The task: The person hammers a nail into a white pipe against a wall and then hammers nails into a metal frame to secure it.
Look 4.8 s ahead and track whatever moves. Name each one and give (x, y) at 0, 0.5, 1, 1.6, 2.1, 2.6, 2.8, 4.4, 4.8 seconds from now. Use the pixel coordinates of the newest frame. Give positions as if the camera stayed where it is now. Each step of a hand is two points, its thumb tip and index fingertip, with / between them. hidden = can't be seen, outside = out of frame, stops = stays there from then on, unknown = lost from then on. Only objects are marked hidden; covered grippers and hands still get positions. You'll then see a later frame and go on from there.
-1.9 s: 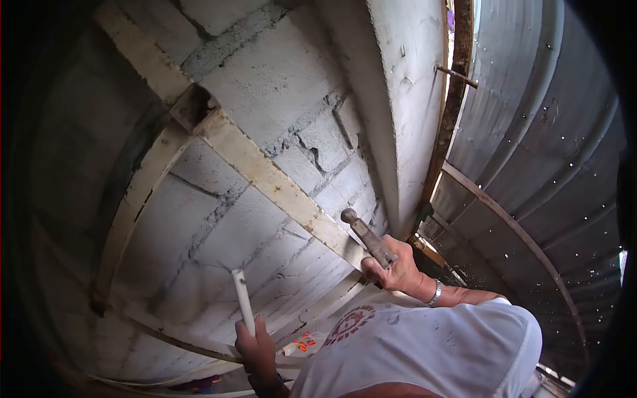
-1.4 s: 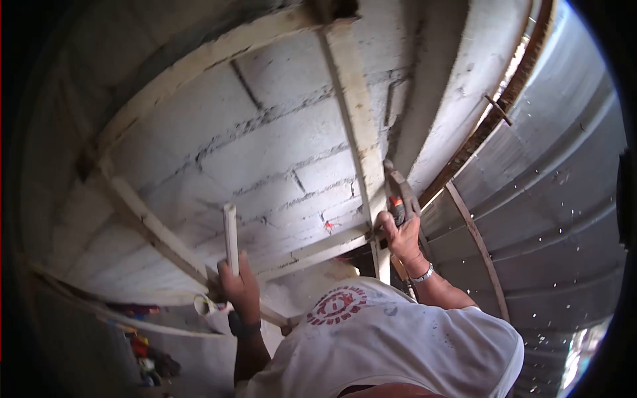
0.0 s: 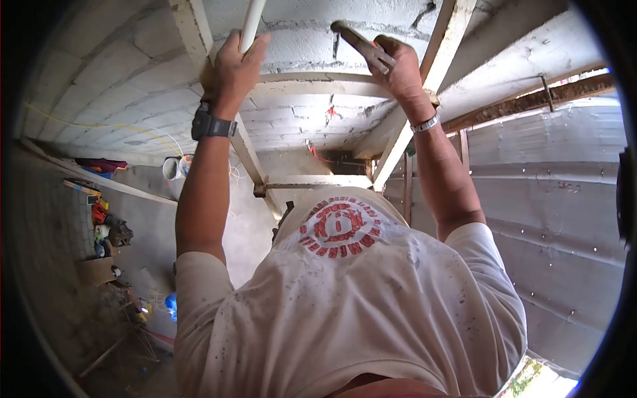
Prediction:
claw hammer with black and orange handle: (370, 53) (378, 60) (389, 68) (387, 60) (385, 53) (387, 47) (389, 45) hidden hidden
short white pipe with a nail through its end: (253, 20) (264, 46) hidden hidden hidden (304, 38) (321, 39) hidden hidden
left hand: (263, 29)/(257, 43) (285, 43)/(262, 55) (294, 52)/(274, 53) (290, 61)/(268, 56) (287, 58)/(273, 54) (285, 64)/(283, 69) (309, 55)/(300, 59) unknown
right hand: (367, 57)/(372, 48) (370, 61)/(373, 57) (369, 58)/(377, 64) (363, 52)/(356, 43) (370, 59)/(376, 54) (374, 54)/(383, 43) (372, 51)/(384, 45) unknown

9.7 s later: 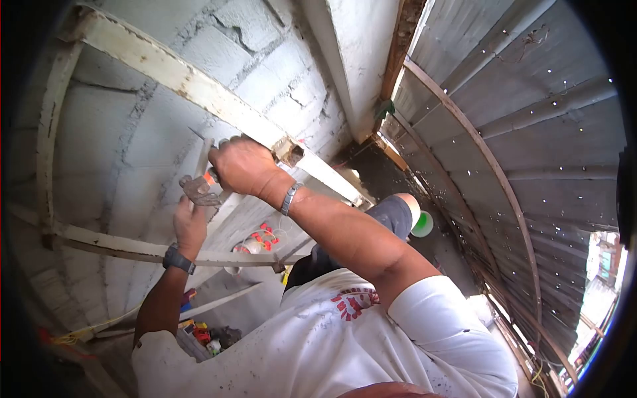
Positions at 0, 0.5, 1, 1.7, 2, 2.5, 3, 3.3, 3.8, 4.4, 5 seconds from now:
claw hammer with black and orange handle: (207, 181) (206, 178) (211, 180) (402, 139) (434, 141) (396, 124) (370, 86) (345, 58) (324, 43) (334, 57) (321, 57)
short white pipe with a nail through its end: (203, 161) hidden hidden (238, 136) (286, 83) (299, 37) (302, 40) (299, 36) stops
left hand: (202, 198)/(198, 190) (209, 203)/(213, 197) (210, 198)/(214, 192) (243, 139)/(245, 152) (282, 102)/(278, 106) (297, 53)/(298, 66) (301, 56)/(304, 65) stops
right hand: (222, 172)/(224, 165) (222, 171)/(223, 163) (225, 175)/(225, 164) (373, 123)/(378, 134) (409, 138)/(412, 134) (375, 125)/(382, 130) (349, 94)/(357, 92) (318, 51)/(323, 51) (310, 43)/(320, 48) (314, 59)/(320, 55) (300, 64)/(311, 59)

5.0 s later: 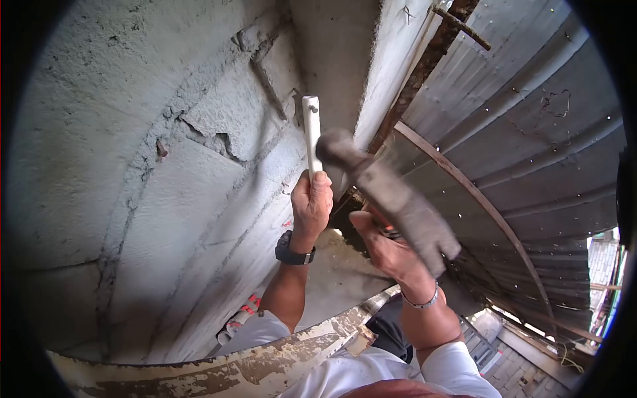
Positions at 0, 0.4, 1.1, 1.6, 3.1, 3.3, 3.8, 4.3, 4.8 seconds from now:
claw hammer with black and orange handle: (386, 211) (348, 157) (412, 214) (353, 157) (380, 215) (403, 218) (408, 223) (474, 233) (348, 170)
short white pipe with a nail through its end: (314, 141) (314, 145) (314, 139) (316, 139) (313, 157) stops
left hand: (319, 175)/(327, 185) (319, 170)/(326, 183) (322, 173)/(331, 185) (324, 170)/(331, 185) (319, 188)/(326, 197) (320, 187)/(325, 195) (322, 186)/(329, 197) stops
right hand: (355, 222)/(370, 213) (347, 181)/(355, 175) (362, 189)/(367, 192) (355, 178)/(360, 171) (365, 238)/(377, 223) (371, 238)/(384, 224) (359, 212)/(364, 211) (414, 217)/(405, 210) (349, 181)/(357, 180)

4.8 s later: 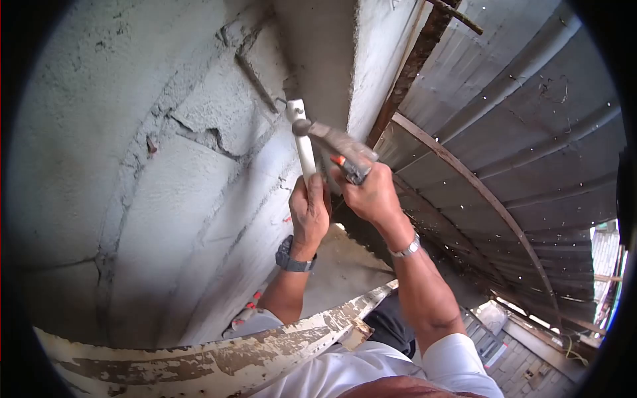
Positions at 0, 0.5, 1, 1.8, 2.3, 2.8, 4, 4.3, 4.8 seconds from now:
claw hammer with black and orange handle: (339, 159) (370, 159) (415, 200) (417, 185) (389, 136) (390, 148) (333, 120) (418, 166) (418, 275)
short white pipe with a nail through its end: (305, 147) (304, 141) (304, 141) (303, 136) (322, 149) (311, 139) (305, 129) (308, 134) (348, 186)
left hand: (316, 175)/(325, 189) (316, 171)/(324, 186) (317, 172)/(325, 185) (312, 166)/(325, 182) (328, 182)/(332, 189) (322, 173)/(334, 180) (314, 161)/(330, 171) (316, 164)/(329, 174) (357, 203)/(355, 217)
right hand: (341, 171)/(349, 170) (357, 175)/(358, 162) (361, 189)/(368, 196) (365, 175)/(369, 182) (372, 162)/(377, 157) (372, 173)/(378, 151) (338, 152)/(352, 152) (397, 189)/(406, 197) (407, 292)/(413, 296)

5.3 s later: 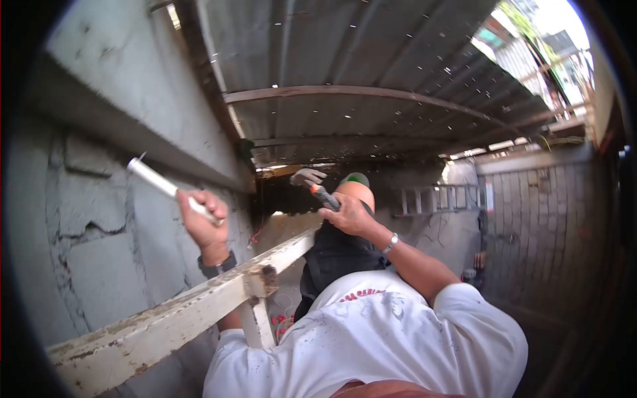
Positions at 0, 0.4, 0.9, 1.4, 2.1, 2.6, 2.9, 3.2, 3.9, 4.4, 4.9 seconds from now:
claw hammer with black and orange handle: (316, 189) (322, 188) (389, 187) (399, 247) (402, 266) (383, 269) (382, 272) stops
short white pipe with a nail through its end: (171, 190) (156, 229) (161, 260) (185, 283) (196, 278) (197, 269) stops
left hand: (176, 193)/(200, 203) (144, 226)/(167, 224) (150, 274)/(177, 270) (184, 302)/(220, 291) (198, 296)/(224, 287) (194, 289)/(220, 280) (201, 293)/(221, 281) stops
right hand: (322, 211)/(332, 209) (330, 211)/(338, 209) (384, 209)/(386, 212) (402, 263)/(407, 262) (407, 280)/(408, 278) (389, 283)/(389, 274) (390, 282)/(390, 280) stops

